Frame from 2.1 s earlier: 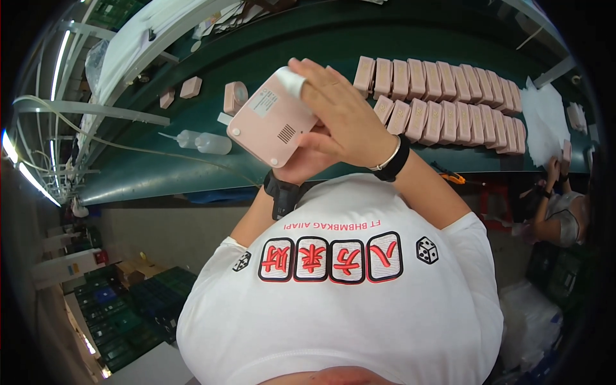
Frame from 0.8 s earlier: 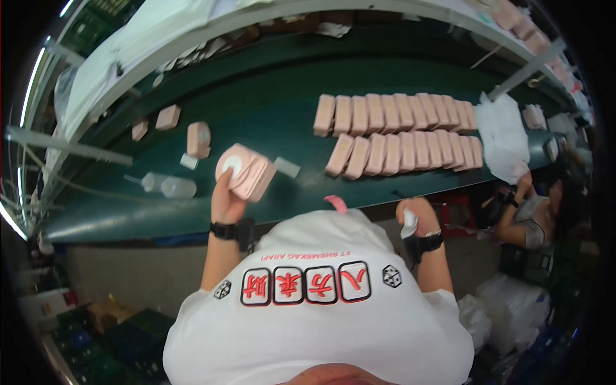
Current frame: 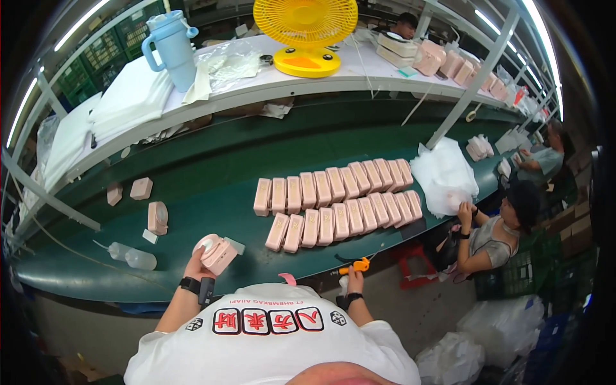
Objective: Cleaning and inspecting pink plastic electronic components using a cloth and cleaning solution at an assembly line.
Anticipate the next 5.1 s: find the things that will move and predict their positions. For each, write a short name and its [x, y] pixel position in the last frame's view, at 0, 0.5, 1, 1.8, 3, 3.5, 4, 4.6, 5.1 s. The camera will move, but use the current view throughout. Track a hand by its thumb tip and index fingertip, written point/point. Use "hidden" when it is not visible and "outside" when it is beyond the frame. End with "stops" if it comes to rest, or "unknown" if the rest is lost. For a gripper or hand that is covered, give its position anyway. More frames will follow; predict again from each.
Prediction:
pink mini record-player speaker: [216, 254] [191, 289] [190, 323] [258, 229] [260, 234] stops
pink mini record-player speaker: [141, 189] [141, 189] [141, 189] [141, 189] [141, 189] [165, 172] [145, 221] [150, 222] [150, 222]
pink mini record-player speaker: [115, 194] [115, 194] [115, 194] [115, 194] [115, 194] [115, 194] [115, 194] [115, 194] [150, 143]
white cleaning cloth: [344, 283] hidden hidden [314, 290] [305, 275] [296, 275] [288, 275] hidden hidden
orange air blow gun: [357, 266] [254, 256] [227, 288] [269, 255] [245, 235] [235, 237] [220, 236] [235, 225] [267, 251]
left hand: [204, 246]/[213, 244] [181, 281]/[177, 275] [182, 312]/[183, 305] [259, 240]/[255, 219] [211, 207]/[214, 209] [187, 181]/[193, 185] [168, 235]/[171, 229] [170, 177]/[182, 180] [170, 162]/[179, 162]
right hand: [349, 269]/[351, 266] [278, 256]/[272, 246] [255, 291]/[260, 283] [302, 274]/[303, 268] [294, 258]/[292, 251] [286, 272]/[285, 265] [279, 259]/[278, 253] [286, 268]/[286, 259] [296, 286]/[298, 275]

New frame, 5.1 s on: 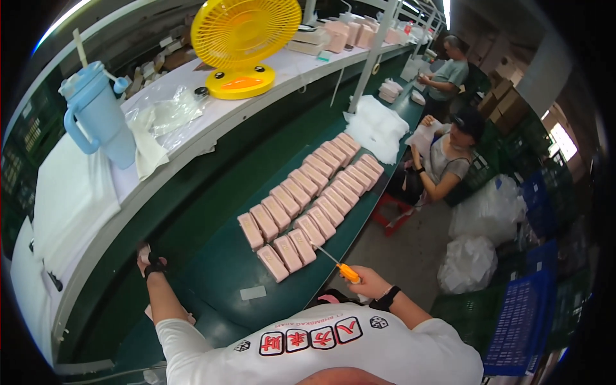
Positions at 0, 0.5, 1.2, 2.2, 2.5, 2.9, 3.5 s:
pink mini record-player speaker: [144, 254] [267, 302] [297, 378] outside [283, 353] [304, 327] [321, 324]
orange air blow gun: [348, 273] [336, 262] [320, 300] [322, 314] [335, 274] [359, 241] hidden
left hand: [137, 253]/[145, 248] [212, 297]/[206, 284] [279, 376]/[262, 375] outside [266, 368]/[256, 356] [280, 334]/[262, 320] [270, 328]/[266, 308]
right hand: [350, 286]/[343, 277] [346, 276]/[339, 269] [344, 309]/[338, 296] [345, 315]/[338, 303] [344, 288]/[335, 279] [353, 254]/[357, 249] [362, 263]/[356, 258]

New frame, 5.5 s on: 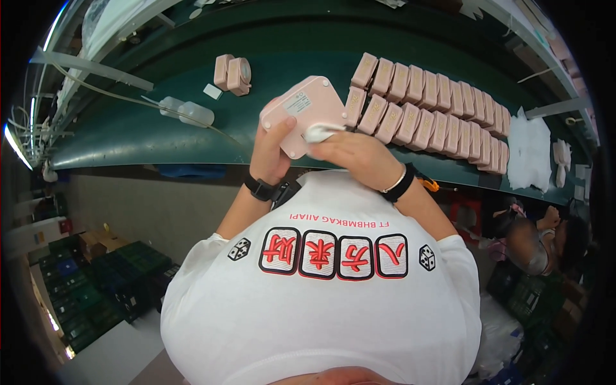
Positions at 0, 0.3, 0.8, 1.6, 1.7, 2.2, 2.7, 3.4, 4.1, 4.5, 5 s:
pink mini record-player speaker: [303, 116] [306, 115] [329, 110] [336, 114] [337, 117] [329, 112] [339, 134] [336, 146] [341, 160] [341, 168] [342, 165]
white cleaning cloth: [321, 132] [378, 98] [310, 120] [388, 124] [386, 126] [385, 106] [370, 108] [351, 111] [346, 120] [343, 133] [386, 102]
left hand: [282, 114]/[292, 100] [312, 138]/[294, 99] [324, 140]/[311, 104] [319, 146]/[306, 83] [322, 161]/[312, 83] [335, 137]/[321, 96] [340, 128]/[335, 103] [338, 136]/[337, 123] [348, 145]/[348, 131] [345, 165]/[344, 145] [346, 161]/[346, 141]
right hand: [334, 160]/[315, 144] [377, 120]/[375, 95] [331, 148]/[307, 141] [358, 143]/[359, 100] [358, 148]/[358, 105] [385, 123]/[390, 100] [374, 127]/[365, 109] [371, 128]/[353, 112] [371, 119]/[361, 115] [354, 136]/[344, 127] [381, 99]/[385, 93]

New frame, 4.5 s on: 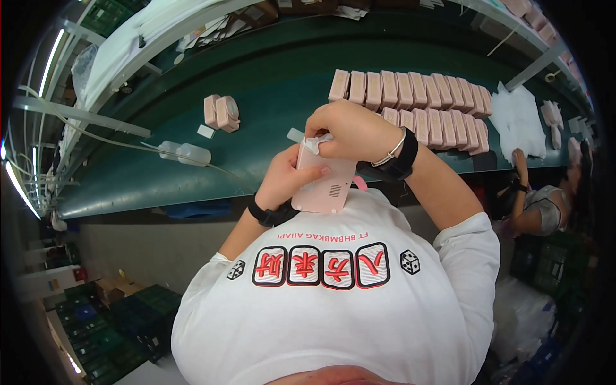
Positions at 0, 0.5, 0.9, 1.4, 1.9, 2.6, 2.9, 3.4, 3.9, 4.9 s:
pink mini record-player speaker: [323, 176] [324, 173] [290, 158] [205, 143] [229, 143] [216, 157] [252, 146] [295, 119] [494, 131] [496, 139]
white cleaning cloth: [316, 143] [345, 105] [340, 123] [222, 121] [225, 122] [254, 135] [285, 133] [336, 103] [484, 169] hidden
left hand: [325, 172]/[323, 155] [325, 168]/[324, 151] [267, 140]/[294, 132] [187, 139]/[208, 126] [218, 142]/[230, 133] [224, 149]/[249, 149] [240, 146]/[274, 154] [269, 115]/[300, 112] [473, 155]/[488, 109] [333, 157]/[330, 149]
right hand: [325, 143]/[316, 137] [339, 104]/[343, 98] [345, 120]/[343, 111] [231, 123]/[226, 113] [233, 123]/[226, 112] [249, 128]/[243, 126] [263, 125]/[261, 125] [315, 109]/[328, 100] [495, 142]/[492, 132] [499, 135]/[504, 136]

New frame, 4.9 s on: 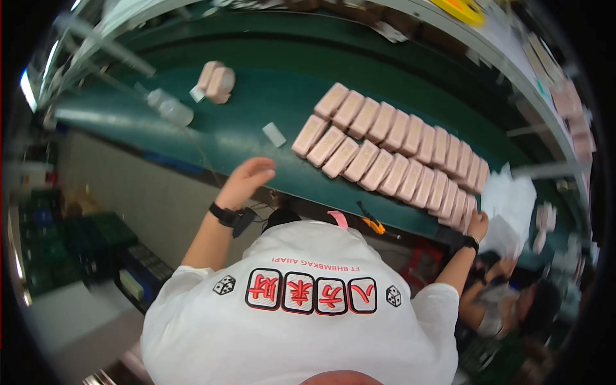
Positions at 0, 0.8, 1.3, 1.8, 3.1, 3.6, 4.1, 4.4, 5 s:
pink mini record-player speaker: [207, 78] [200, 77] [220, 122] [210, 122] stops
pink mini record-player speaker: [469, 213] [442, 190] stops
white cleaning cloth: hidden [379, 227] [288, 137] [236, 127] [221, 130] [253, 114] [255, 115] [248, 118] [268, 130]
translucent squeeze bottle: [176, 113] [176, 113] [176, 113] [176, 113] [168, 114] [174, 118] [195, 147] [188, 149] [157, 114]
left hand: [270, 174]/[272, 163] [210, 90]/[200, 85] [213, 133]/[207, 118] [222, 137]/[243, 125] [168, 115]/[151, 121] [171, 131]/[173, 107] [190, 160]/[205, 141] [187, 162]/[202, 142] [170, 116]/[157, 110]
right hand: [475, 209]/[481, 212] [380, 239]/[390, 219] [287, 135]/[294, 123] [248, 120]/[254, 111] [222, 117]/[229, 107] [249, 113]/[263, 102] [250, 118]/[261, 104] [246, 125]/[255, 110] [268, 131]/[278, 120]

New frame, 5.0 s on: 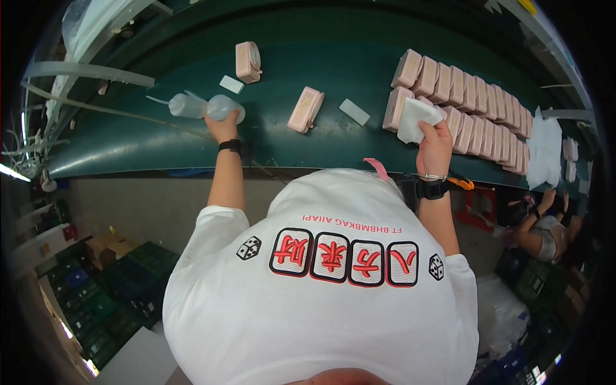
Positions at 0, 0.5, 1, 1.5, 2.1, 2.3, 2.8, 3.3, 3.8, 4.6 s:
pink mini record-player speaker: [306, 110] [310, 105] [329, 102] [348, 127] [339, 159] [340, 163] [335, 159] [350, 161] [355, 159] [327, 115]
white cleaning cloth: [418, 119] [424, 124] [425, 129] [385, 131] [355, 150] [358, 159] [350, 152] [376, 149] [394, 152] [382, 125]
left hand: [237, 110]/[213, 106] [322, 108]/[295, 82] [330, 121]/[325, 90] [344, 149]/[348, 106] [346, 179]/[357, 139] [346, 180]/[360, 140] [340, 180]/[356, 141] [344, 186]/[349, 112] [345, 181]/[340, 109] [315, 138]/[302, 84]
right hand: [422, 121]/[425, 108] [430, 126]/[431, 115] [431, 129]/[431, 118] [391, 152]/[389, 119] [369, 180]/[353, 159] [371, 189]/[356, 167] [364, 192]/[349, 166] [377, 191]/[370, 151] [396, 177]/[387, 152] [386, 165]/[371, 125]

